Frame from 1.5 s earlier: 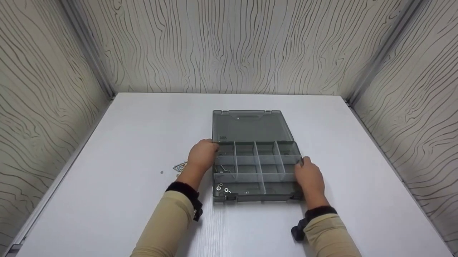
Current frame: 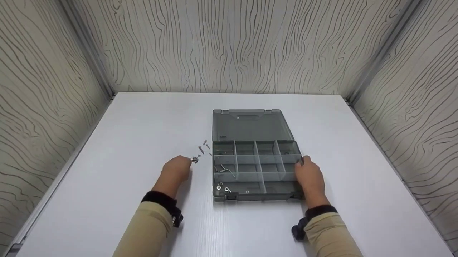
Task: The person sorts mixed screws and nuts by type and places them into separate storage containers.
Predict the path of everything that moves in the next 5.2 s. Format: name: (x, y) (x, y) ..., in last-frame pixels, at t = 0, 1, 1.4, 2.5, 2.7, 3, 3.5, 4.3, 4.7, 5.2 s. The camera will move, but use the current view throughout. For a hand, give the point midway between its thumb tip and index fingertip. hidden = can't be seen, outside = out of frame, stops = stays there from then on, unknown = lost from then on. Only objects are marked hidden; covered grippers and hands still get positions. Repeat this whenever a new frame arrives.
left hand: (192, 176) (197, 175) (208, 176) (223, 184) (219, 179) (197, 171) (182, 175) (183, 173) (194, 173) (217, 177)

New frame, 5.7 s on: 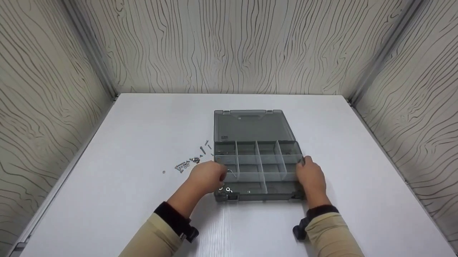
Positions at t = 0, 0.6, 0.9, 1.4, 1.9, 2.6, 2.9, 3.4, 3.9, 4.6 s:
left hand: (225, 187) (219, 176) (201, 168) (174, 169) (169, 173) (171, 172) (174, 170) (203, 170) (227, 185) (229, 186)

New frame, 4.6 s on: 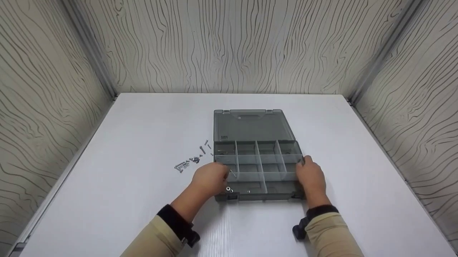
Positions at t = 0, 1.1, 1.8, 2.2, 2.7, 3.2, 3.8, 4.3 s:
small silver screw: (177, 168) hidden hidden hidden (211, 159) hidden hidden hidden
left hand: (229, 186) (184, 174) (184, 176) (193, 171) (220, 167) (224, 169) (202, 163) (186, 176)

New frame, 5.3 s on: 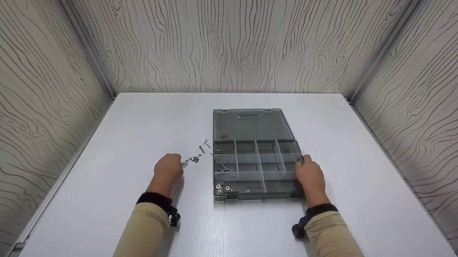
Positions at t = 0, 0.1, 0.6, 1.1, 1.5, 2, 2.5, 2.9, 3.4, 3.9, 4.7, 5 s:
left hand: (185, 174) (187, 171) (207, 158) (221, 159) (216, 158) (191, 166) (188, 176) (185, 177) (189, 175) (206, 166) (221, 170) (213, 165)

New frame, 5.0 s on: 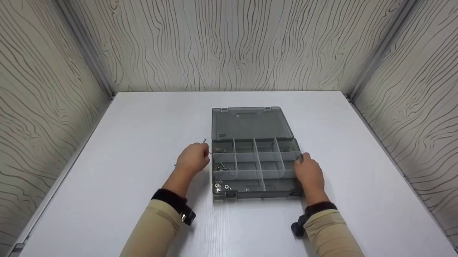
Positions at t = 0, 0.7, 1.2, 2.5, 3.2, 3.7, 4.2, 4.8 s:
long silver screw: (175, 165) hidden hidden hidden (219, 162) hidden hidden hidden
left hand: (211, 163) (187, 165) (182, 168) (216, 162) (224, 170) (209, 163) (187, 166) (185, 173)

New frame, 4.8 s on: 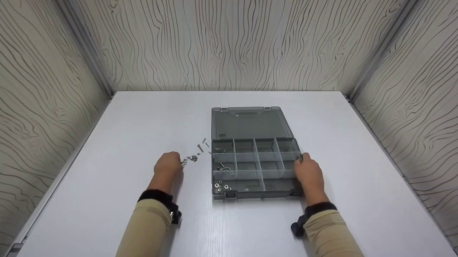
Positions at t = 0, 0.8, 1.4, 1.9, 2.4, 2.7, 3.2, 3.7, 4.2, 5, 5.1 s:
left hand: (185, 172) (192, 167) (223, 173) (227, 183) (219, 166) (201, 161) (188, 170) (187, 166) (189, 169) (223, 177) (227, 181)

